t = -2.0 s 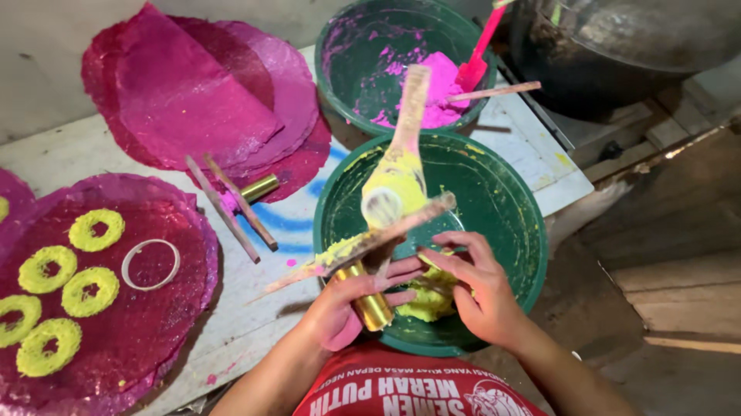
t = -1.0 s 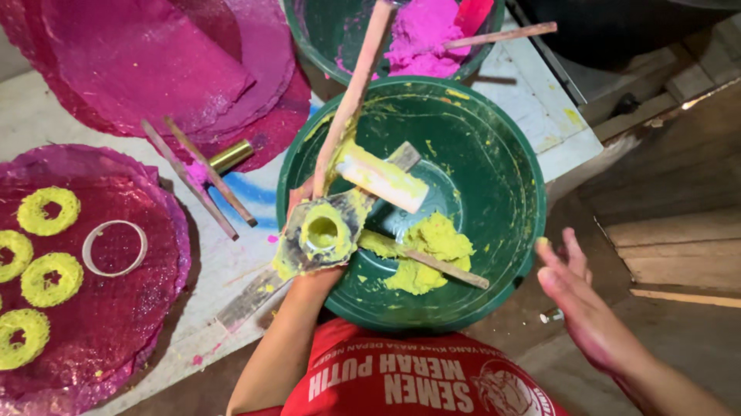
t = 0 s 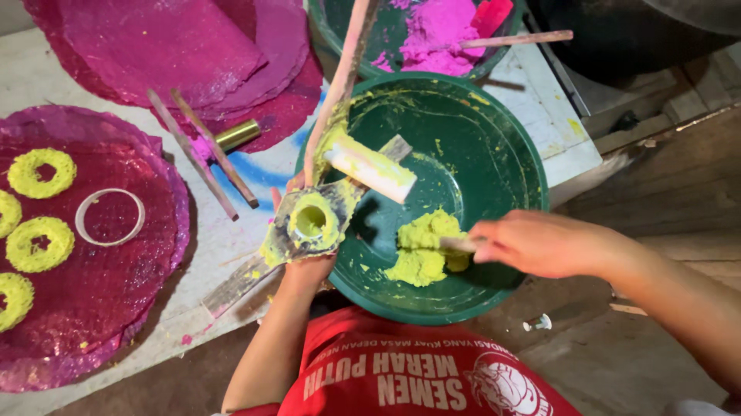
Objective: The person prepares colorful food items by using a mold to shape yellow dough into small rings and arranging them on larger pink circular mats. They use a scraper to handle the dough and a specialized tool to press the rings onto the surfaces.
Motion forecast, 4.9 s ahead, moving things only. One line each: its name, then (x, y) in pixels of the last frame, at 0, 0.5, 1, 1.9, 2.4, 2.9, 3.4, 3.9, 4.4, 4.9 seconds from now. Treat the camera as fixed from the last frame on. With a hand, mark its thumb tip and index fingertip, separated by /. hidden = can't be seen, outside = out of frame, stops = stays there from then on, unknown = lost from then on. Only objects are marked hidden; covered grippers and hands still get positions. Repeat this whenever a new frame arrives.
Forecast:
wooden press with brass barrel for yellow dough: (313, 213) (305, 217) (313, 215) (319, 203) (296, 199) (337, 163) (678, 122) outside outside outside
wooden scraper stick with yellow dough: (449, 242) (433, 289) (433, 289) (433, 289) (433, 289) (434, 298) (464, 247) hidden hidden hidden
green basin holding yellow dough: (421, 196) (421, 196) (421, 196) (421, 196) (421, 196) (466, 213) (498, 207) (609, 146) (648, 192) (680, 194)
lump of yellow dough: (428, 248) (433, 247) (433, 247) (433, 247) (433, 247) (428, 251) (447, 219) hidden hidden hidden
left hand: (342, 212)/(319, 173) (329, 208)/(317, 180) (342, 209)/(323, 179) (343, 207)/(327, 179) (333, 219)/(319, 201) (377, 202)/(380, 191) (659, 172)/(675, 121) outside outside outside
right hand: (481, 253)/(474, 249) (449, 229)/(448, 220) (477, 208)/(473, 203) (570, 258)/(553, 229) (567, 259)/(562, 244) (436, 302)/(444, 297) (476, 278)/(464, 262) (538, 226)/(544, 206) (616, 231)/(625, 214) (641, 244)/(648, 227)

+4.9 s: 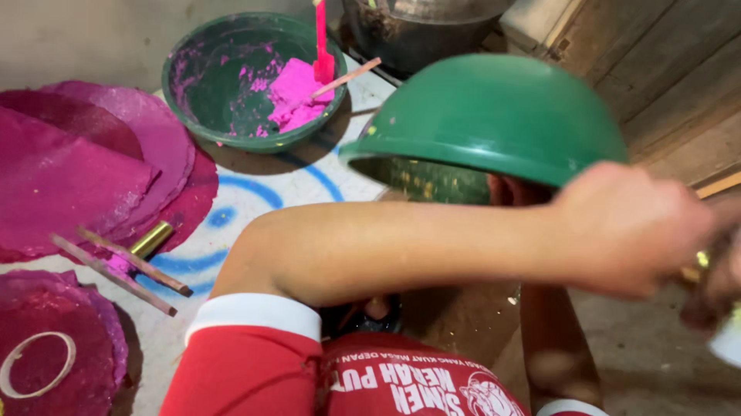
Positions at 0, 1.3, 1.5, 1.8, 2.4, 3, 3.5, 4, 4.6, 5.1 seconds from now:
wooden press with brass barrel for yellow dough: (718, 283) (188, 236) (215, 272) (207, 293) (133, 337) outside (37, 290) (272, 269) outside (52, 307)
wooden scraper stick with yellow dough: hidden (353, 221) (316, 233) (309, 237) (242, 276) (196, 290) (293, 265) (367, 268) stops
green basin holding yellow dough: (486, 133) (308, 212) stops
left hand: (651, 274)/(681, 243) (199, 243)/(178, 228) (236, 273)/(192, 230) (218, 292)/(203, 255) (148, 330)/(113, 301) (51, 295)/outside (96, 280)/(55, 273) (276, 322)/(299, 296) outside (9, 401)/outside
right hand: (500, 182)/(499, 166) (371, 236)/(351, 236) (321, 233)/(315, 240) (256, 282)/(227, 271) (170, 333)/(146, 325) (199, 323)/(179, 299) (316, 302)/(288, 271) (292, 203)/(285, 136) outside (61, 366)/(125, 341)

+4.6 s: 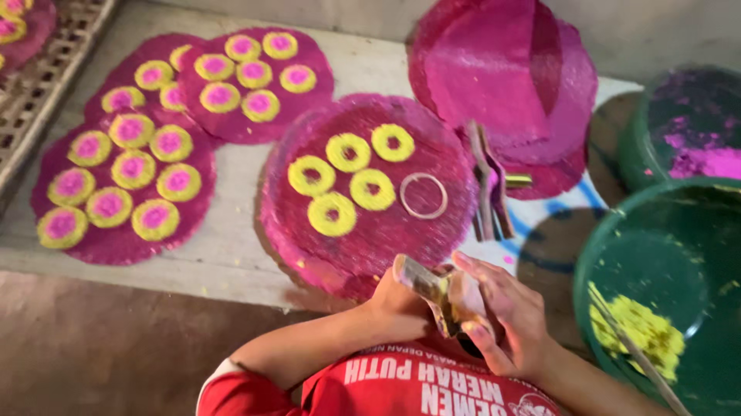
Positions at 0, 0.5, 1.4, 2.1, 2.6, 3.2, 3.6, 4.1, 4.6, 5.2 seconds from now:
wooden press with brass barrel for yellow dough: (449, 300) (510, 174) (436, 173) (420, 154) (410, 140) (519, 125) (554, 134) (519, 184) (428, 181) (431, 179)
white plastic ring mold: (424, 195) (424, 195) (424, 195) (424, 195) (424, 195) (424, 195) (410, 174) (410, 220) (406, 212) (406, 212)
left hand: (450, 313)/(464, 295) (399, 185)/(392, 164) (336, 90)/(387, 79) (346, 111)/(358, 113) (333, 94)/(348, 100) (410, 145)/(407, 115) (410, 200)/(415, 130) (426, 230)/(413, 165) (325, 131)/(353, 140) (339, 138)/(363, 149)
right hand: (470, 324)/(478, 269) (522, 230)/(493, 228) (491, 185)/(460, 222) (456, 155)/(470, 194) (438, 151)/(454, 184) (567, 131)/(533, 168) (620, 158)/(547, 177) (571, 196)/(516, 225) (466, 181)/(487, 223) (463, 180)/(483, 205)

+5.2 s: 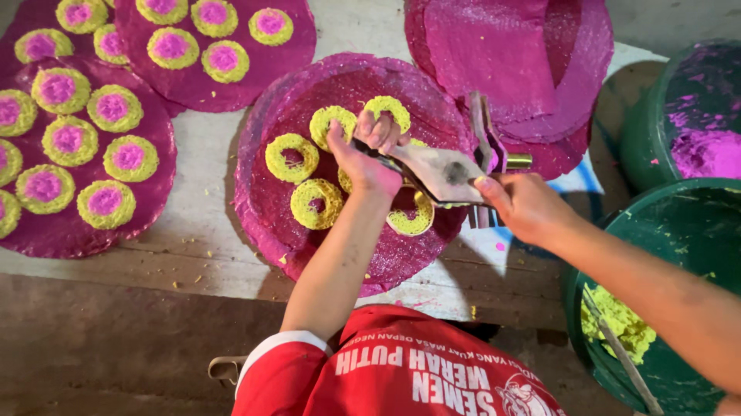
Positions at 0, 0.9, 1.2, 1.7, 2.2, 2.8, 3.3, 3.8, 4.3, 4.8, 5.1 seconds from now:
wooden press with brass barrel for yellow dough: (442, 177) (557, 185) (575, 198) (567, 208) (401, 370) (475, 410) (586, 308) (522, 233) (526, 243) (550, 243) (590, 256)
wooden scraper stick with yellow dough: (619, 350) (619, 350) (619, 350) (619, 350) (619, 350) (619, 350) (619, 350) (641, 301) (636, 312) (611, 333) (712, 365)
lump of yellow dough: (617, 326) (617, 326) (617, 326) (617, 326) (617, 326) (617, 326) (617, 326) (616, 316) (620, 311) (648, 342) outside
white plastic ring mold: (409, 211) (412, 211) (414, 211) (362, 245) (392, 265) stops
left hand: (333, 119)/(364, 136) (423, 242)/(395, 179) (423, 241)/(399, 179) (377, 277)/(339, 214) (401, 370)/(425, 331) (420, 384)/(427, 372) (558, 352)/(569, 338) (524, 262)/(534, 250) (537, 275)/(548, 261) (570, 268)/(570, 259) (599, 261)/(620, 230)
right hand: (480, 181)/(496, 206) (600, 221)/(553, 242) (606, 238)/(554, 253) (603, 273)/(541, 265) (469, 412)/(471, 349) outside outside (695, 347)/(690, 331) (668, 343)/(667, 344) (667, 378)/(647, 361) outside

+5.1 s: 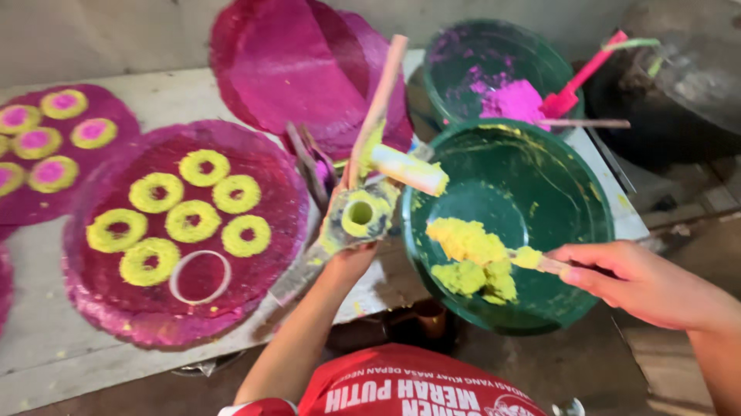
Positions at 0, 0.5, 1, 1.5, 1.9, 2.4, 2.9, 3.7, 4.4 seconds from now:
wooden press with brass barrel for yellow dough: (361, 208) (291, 258) (145, 268) (93, 270) (44, 278) (38, 277) (20, 256) (173, 226) (322, 220)
wooden scraper stick with yellow dough: (519, 257) (329, 241) (172, 255) (113, 254) (111, 233) (96, 255) (182, 282) (293, 223) (497, 296)
left hand: (376, 210)/(365, 177) (299, 283)/(282, 223) (152, 287)/(131, 242) (110, 288)/(62, 238) (59, 282)/outside (55, 260)/(30, 247) (51, 264)/outside (185, 227)/(112, 167) (329, 265)/(332, 239)
right hand: (557, 273)/(536, 262) (348, 268)/(342, 254) (194, 280)/(178, 267) (117, 281)/(102, 263) (141, 238)/(124, 217) (112, 266)/(69, 237) (196, 291)/(183, 270) (301, 259)/(293, 240) (504, 294)/(513, 262)

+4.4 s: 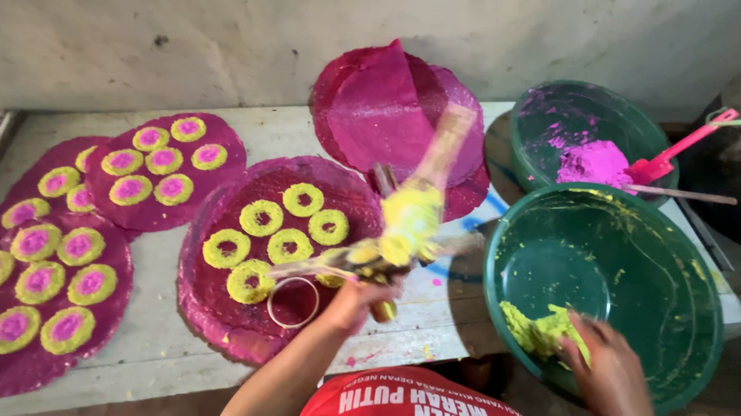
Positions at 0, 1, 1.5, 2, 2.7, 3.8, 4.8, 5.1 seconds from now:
wooden press with brass barrel for yellow dough: (391, 248) (288, 370) (249, 258) (248, 263) (237, 256) (425, 180) (417, 203) (417, 203)
wooden scraper stick with yellow dough: (553, 344) (494, 340) (441, 337) (441, 337) (441, 337) (441, 337) (441, 337) hidden
white plastic ring mold: (293, 302) (293, 302) (293, 302) (293, 302) (293, 302) (283, 293) (160, 326) (101, 324)
wooden press with brass barrel for pink dough: (384, 185) (384, 185) (384, 185) (384, 185) (384, 185) (384, 185) (403, 186) (312, 217)
left hand: (395, 293)/(398, 268) (323, 378)/(320, 354) (197, 307)/(210, 238) (120, 270)/(143, 273) (115, 256)/(141, 262) (294, 325)/(269, 255) (181, 322)/(133, 295) (126, 218)/(182, 186)
right hand: (566, 345)/(576, 313) (315, 384)/(302, 365) (315, 244)/(305, 282) (295, 245)/(340, 278) (275, 251)/(312, 263) (439, 232)/(438, 234) (417, 227)/(435, 214) (354, 238)/(351, 260)

